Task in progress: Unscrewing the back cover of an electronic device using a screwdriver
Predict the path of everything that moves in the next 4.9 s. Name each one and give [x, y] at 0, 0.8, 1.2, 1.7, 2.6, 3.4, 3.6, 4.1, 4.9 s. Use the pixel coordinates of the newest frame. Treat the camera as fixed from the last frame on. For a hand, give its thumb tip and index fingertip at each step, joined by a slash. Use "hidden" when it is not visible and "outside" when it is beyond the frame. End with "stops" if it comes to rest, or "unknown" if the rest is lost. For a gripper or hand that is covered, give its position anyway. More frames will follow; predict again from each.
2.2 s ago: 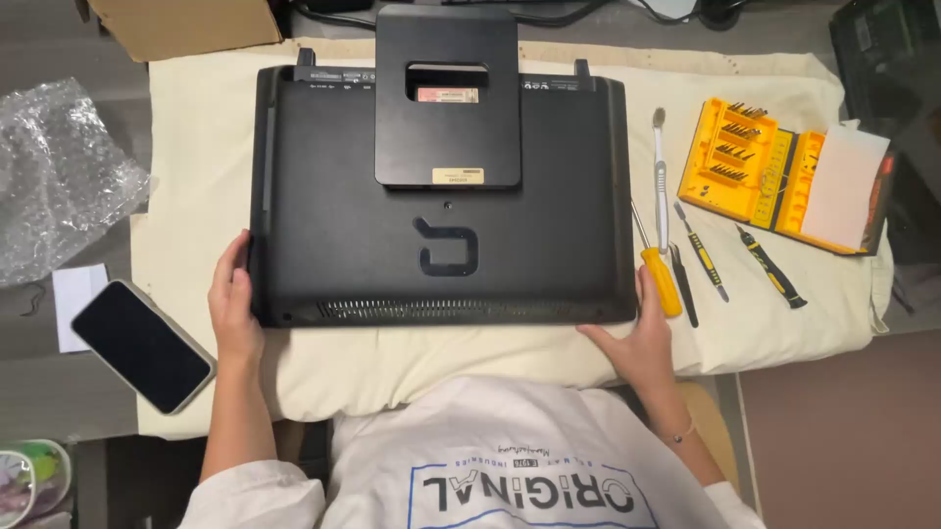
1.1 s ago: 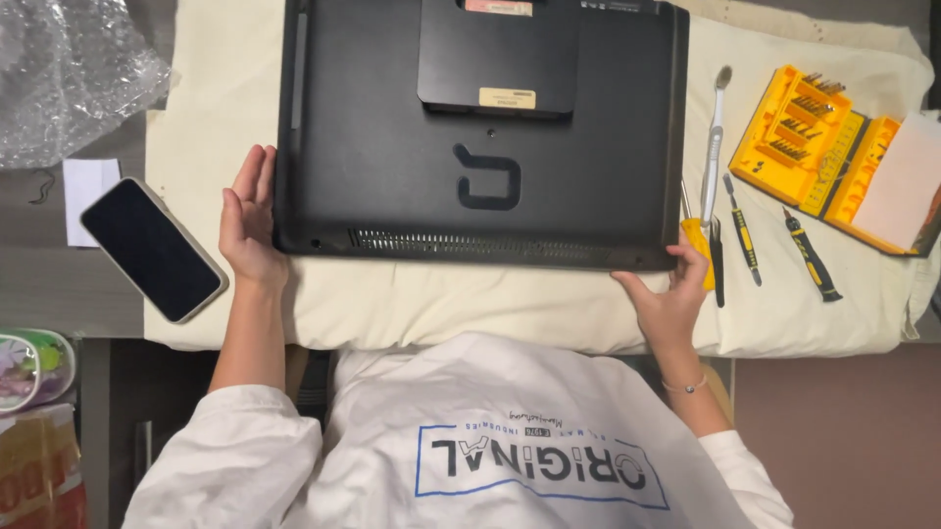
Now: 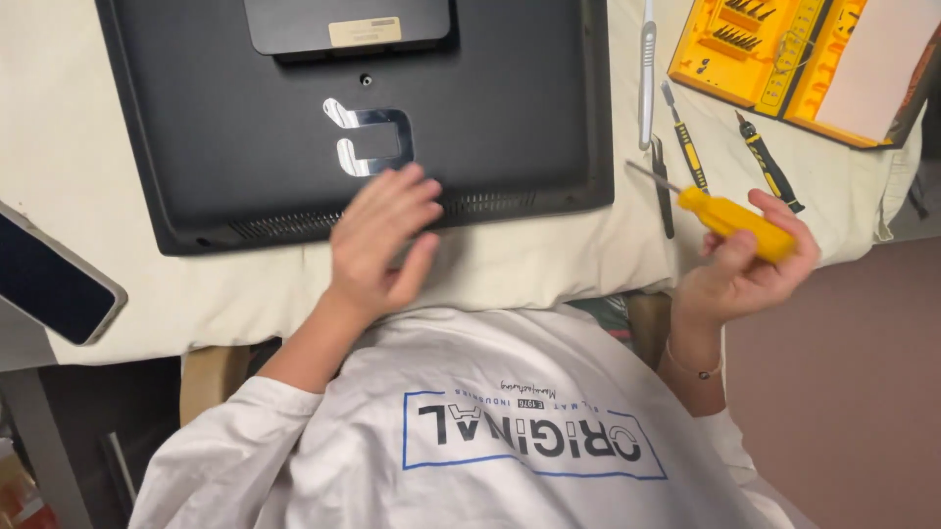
yellow-handled screwdriver: [720, 216] [646, 216] [610, 190] [609, 198] [610, 203] [614, 207] [617, 199] stops
left hand: [430, 234]/[436, 210] [525, 266]/[536, 256] [548, 212]/[574, 171] [603, 219]/[657, 137] [609, 229]/[642, 186] [615, 237]/[645, 196] [621, 232]/[643, 186] [626, 235]/[638, 189] [623, 240]/[655, 180]
right hand: [754, 226]/[773, 220] [655, 230]/[678, 207] [602, 210]/[616, 161] [615, 211]/[614, 171] [624, 218]/[645, 197] [610, 222]/[637, 202] [625, 215]/[640, 198] [622, 216]/[643, 209] [616, 212]/[649, 204]

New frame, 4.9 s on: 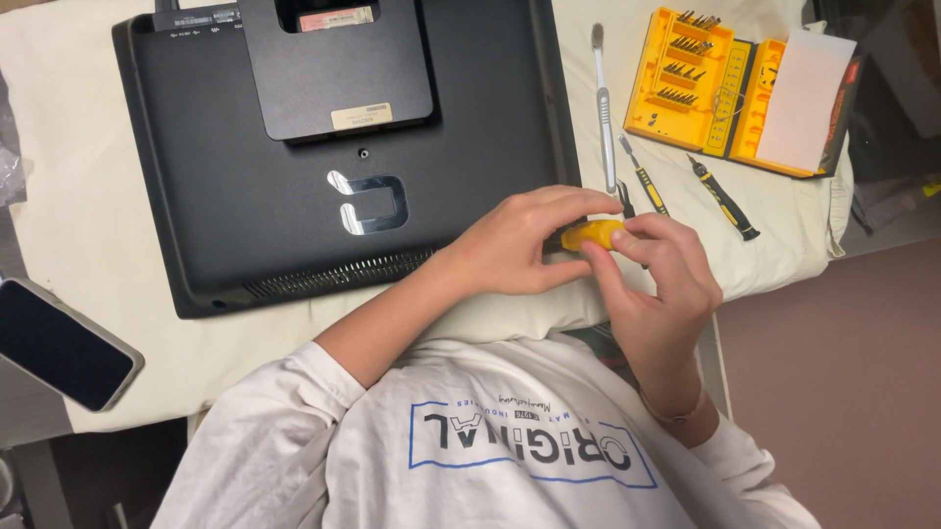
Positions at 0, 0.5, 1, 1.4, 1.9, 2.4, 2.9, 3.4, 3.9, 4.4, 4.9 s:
left hand: [597, 268]/[617, 215] [604, 254]/[611, 214] [593, 251]/[616, 213] [604, 261]/[624, 217] [595, 251]/[609, 210] [556, 249]/[623, 199] [591, 256]/[612, 209] [584, 258]/[606, 217] [580, 249]/[614, 209] [586, 246]/[616, 206] [594, 250]/[615, 208]
right hand: [588, 244]/[613, 236] [587, 241]/[612, 228] [601, 239]/[610, 231] [595, 238]/[612, 233] [606, 241]/[611, 232] [599, 234]/[616, 228] [585, 243]/[607, 231] [584, 244]/[603, 235] [598, 235]/[606, 229] stops

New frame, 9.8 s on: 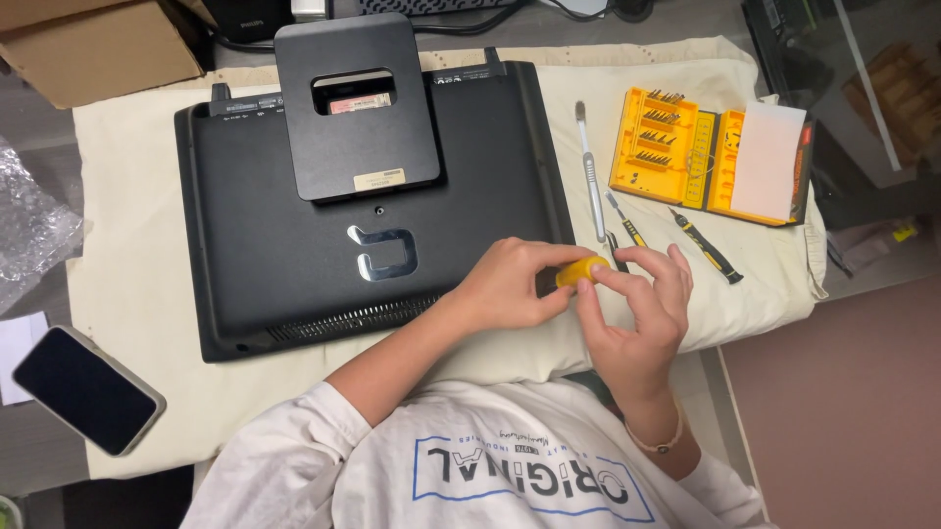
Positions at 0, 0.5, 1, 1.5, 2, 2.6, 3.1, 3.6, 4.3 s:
yellow-handled screwdriver: [579, 272] [579, 269] [584, 268] [588, 262] [585, 265] [585, 268] [631, 280] [598, 275] [574, 265]
left hand: [572, 296]/[594, 262] [570, 298]/[584, 255] [581, 295]/[592, 263] [581, 290]/[592, 257] [579, 292]/[587, 261] [579, 294]/[588, 261] [520, 247]/[528, 242] [518, 248]/[528, 241] [567, 289]/[592, 250]
right hand: [584, 281]/[592, 275] [583, 279]/[592, 270] [584, 266]/[603, 264] [590, 259]/[609, 255] [584, 266]/[604, 259] [586, 269]/[603, 266] [651, 280]/[678, 283] [608, 273]/[631, 271] [589, 270]/[589, 265]

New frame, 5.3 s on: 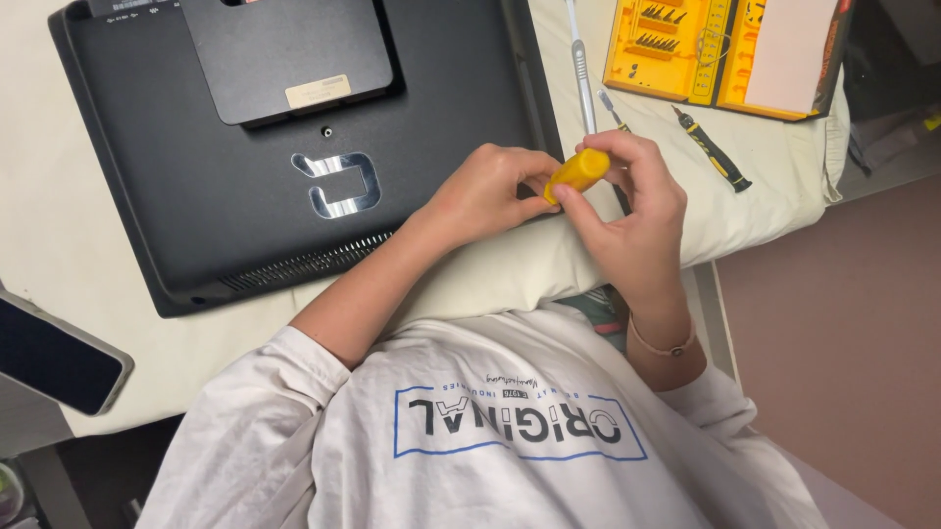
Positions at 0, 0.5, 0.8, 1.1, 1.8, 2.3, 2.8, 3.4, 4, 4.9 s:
left hand: [556, 206]/[571, 181] [516, 176]/[537, 156] [517, 171]/[537, 154] [517, 171]/[536, 153] [557, 220]/[579, 188] [554, 213]/[577, 179] [561, 219]/[579, 179] [561, 217]/[584, 170] [557, 215]/[572, 181] [552, 216]/[571, 184]
right hand: [562, 188]/[592, 138] [585, 183]/[618, 135] [581, 201]/[585, 159] [601, 195]/[594, 151] [561, 193]/[574, 149] [566, 206]/[580, 176] [560, 201]/[579, 190] [572, 193]/[592, 179] [561, 190]/[577, 157] [552, 198]/[573, 155]

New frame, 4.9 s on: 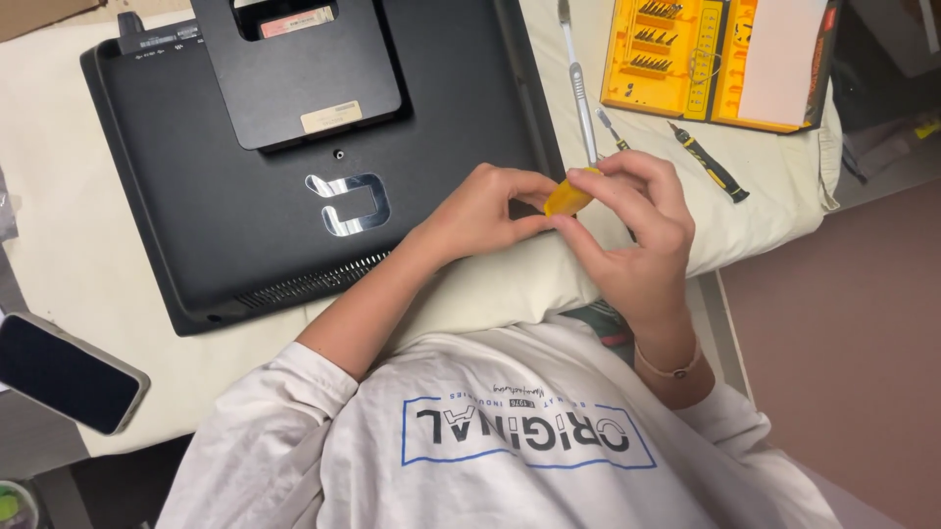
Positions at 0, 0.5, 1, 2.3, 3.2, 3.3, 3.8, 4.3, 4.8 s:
yellow-handled screwdriver: [569, 195] [571, 194] [541, 156] [459, 125] [347, 274] [306, 274] [104, 263] [129, 306] [140, 333]
left hand: [555, 228]/[573, 197] [557, 222]/[574, 192] [541, 189]/[553, 164] [499, 162]/[495, 154] [326, 294]/[319, 271] [302, 300]/[287, 276] [164, 283]/[163, 267] [178, 310]/[176, 294] [187, 325]/[191, 317]
right hand: [555, 209]/[574, 169] [583, 198]/[573, 192] [576, 229]/[581, 172] [644, 79]/[640, 80] [340, 290]/[329, 230] [291, 295]/[276, 222] [55, 284]/outside [85, 337]/[25, 317] [94, 358]/[25, 355]

